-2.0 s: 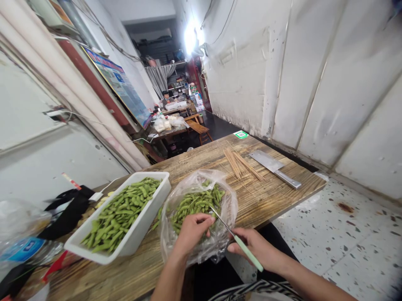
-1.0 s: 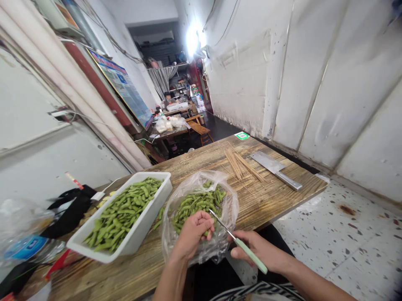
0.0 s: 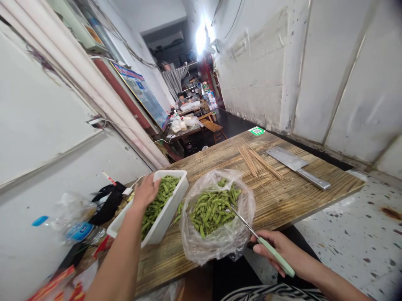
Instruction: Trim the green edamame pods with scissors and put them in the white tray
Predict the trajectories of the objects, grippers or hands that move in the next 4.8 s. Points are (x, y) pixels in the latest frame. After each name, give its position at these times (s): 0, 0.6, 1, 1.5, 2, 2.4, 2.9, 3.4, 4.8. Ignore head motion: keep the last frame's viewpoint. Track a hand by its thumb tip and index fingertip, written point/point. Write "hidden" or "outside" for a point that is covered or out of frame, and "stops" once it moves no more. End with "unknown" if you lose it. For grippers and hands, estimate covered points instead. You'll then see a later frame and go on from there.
scissors with mint green handles: (259, 239) (255, 241) (249, 240) (248, 237) (250, 237) (251, 238) (250, 240) (246, 241) (254, 237)
green edamame pod: hidden hidden (216, 221) (222, 217) (219, 213) (218, 216) (220, 219) (219, 220) hidden
left hand: (158, 179)/(155, 175) (211, 217)/(211, 213) (217, 216)/(215, 218) (226, 218)/(222, 222) (224, 218)/(220, 211) (220, 220)/(219, 217) (217, 216)/(219, 213) (223, 221)/(222, 221) (223, 211)/(222, 213)
right hand: (252, 247)/(252, 247) (249, 251)/(248, 248) (243, 256)/(245, 251) (241, 250)/(242, 247) (241, 247)/(244, 245) (243, 248)/(243, 245) (243, 256)/(243, 247) (243, 258)/(242, 242) (248, 250)/(248, 244)

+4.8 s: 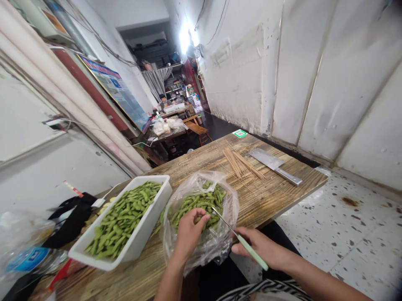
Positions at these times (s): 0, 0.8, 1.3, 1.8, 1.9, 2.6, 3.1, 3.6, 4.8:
green edamame pod: hidden hidden hidden hidden hidden hidden (212, 217) (212, 222) (203, 218)
left hand: (208, 214)/(207, 216) (210, 217)/(210, 217) (214, 217)/(214, 219) (205, 213)/(203, 213) (205, 214)/(203, 213) (199, 212)/(200, 215) (212, 214)/(213, 218) (218, 220)/(216, 228) (214, 215)/(211, 217)
right hand: (232, 250)/(232, 245) (228, 254)/(229, 245) (229, 252)/(231, 248) (229, 259)/(228, 247) (230, 256)/(229, 244) (232, 242)/(235, 241) (233, 248)/(237, 246) (233, 252)/(233, 249) (231, 252)/(230, 248)

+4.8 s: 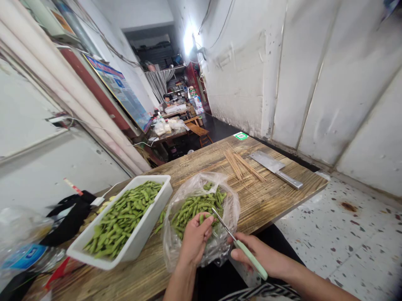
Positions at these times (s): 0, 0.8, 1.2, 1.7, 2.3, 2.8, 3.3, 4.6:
scissors with mint green handles: (237, 242) (237, 241) (238, 241) (237, 244) (236, 243) (236, 243) (237, 241) (243, 231)
left hand: (215, 216)/(211, 218) (202, 219)/(203, 221) (209, 223)/(209, 224) (214, 231)/(217, 235) (208, 220)/(207, 217) (211, 223)/(209, 223) (213, 222)/(210, 221) unknown
right hand: (231, 254)/(230, 249) (230, 253)/(233, 250) (231, 254)/(233, 252) (234, 261)/(234, 254) (232, 252)/(231, 251) (230, 257)/(231, 254) (233, 252)/(231, 251) (238, 236)/(237, 241)

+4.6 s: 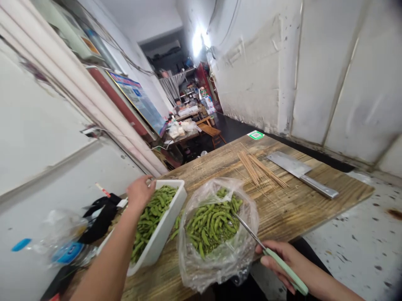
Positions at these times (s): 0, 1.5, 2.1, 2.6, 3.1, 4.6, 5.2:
scissors with mint green handles: (265, 249) (255, 259) (255, 262) (254, 263) (254, 260) (256, 258) (254, 261)
right hand: (259, 257)/(258, 259) (247, 274)/(254, 274) (249, 276)/(248, 270) (247, 276)/(248, 273) (250, 272)/(250, 269) (251, 270)/(249, 264) (248, 273)/(248, 270)

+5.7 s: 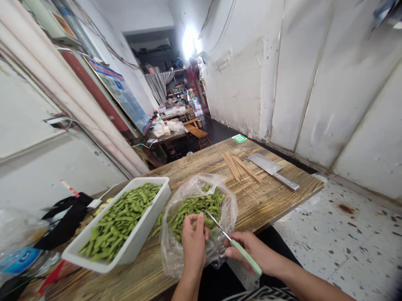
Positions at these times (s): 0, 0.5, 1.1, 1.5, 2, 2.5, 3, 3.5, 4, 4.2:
green edamame pod: (205, 218) (100, 201) hidden hidden hidden hidden hidden hidden hidden hidden
green edamame pod: hidden hidden hidden (193, 228) (203, 226) (198, 221) (202, 219) (206, 226) hidden hidden
left hand: (203, 213)/(200, 220) (111, 194)/(107, 192) (169, 207)/(171, 205) (197, 226)/(195, 228) (205, 224)/(205, 223) (202, 222)/(197, 223) (206, 223)/(205, 218) (210, 228)/(210, 225) (198, 215)/(197, 210) (201, 213)/(201, 212)
right hand: (224, 253)/(225, 251) (227, 250)/(229, 251) (230, 246)/(231, 248) (227, 255)/(227, 252) (225, 264)/(226, 254) (223, 261)/(226, 257) (225, 260)/(227, 254) (226, 258)/(231, 258) (228, 253)/(229, 251) (229, 251)/(230, 249)

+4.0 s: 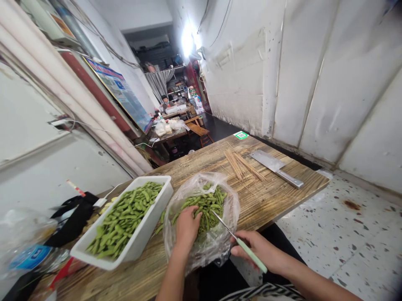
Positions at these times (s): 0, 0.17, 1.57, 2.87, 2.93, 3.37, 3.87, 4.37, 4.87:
green edamame pod: hidden (198, 211) (208, 225) (204, 229) (193, 225) hidden hidden hidden hidden
left hand: (201, 213)/(200, 208) (204, 211)/(204, 210) (210, 222)/(210, 223) (199, 219)/(202, 218) (194, 218)/(198, 217) (191, 216)/(192, 215) (208, 218)/(208, 215) (209, 217)/(208, 217) (206, 215)/(203, 222)

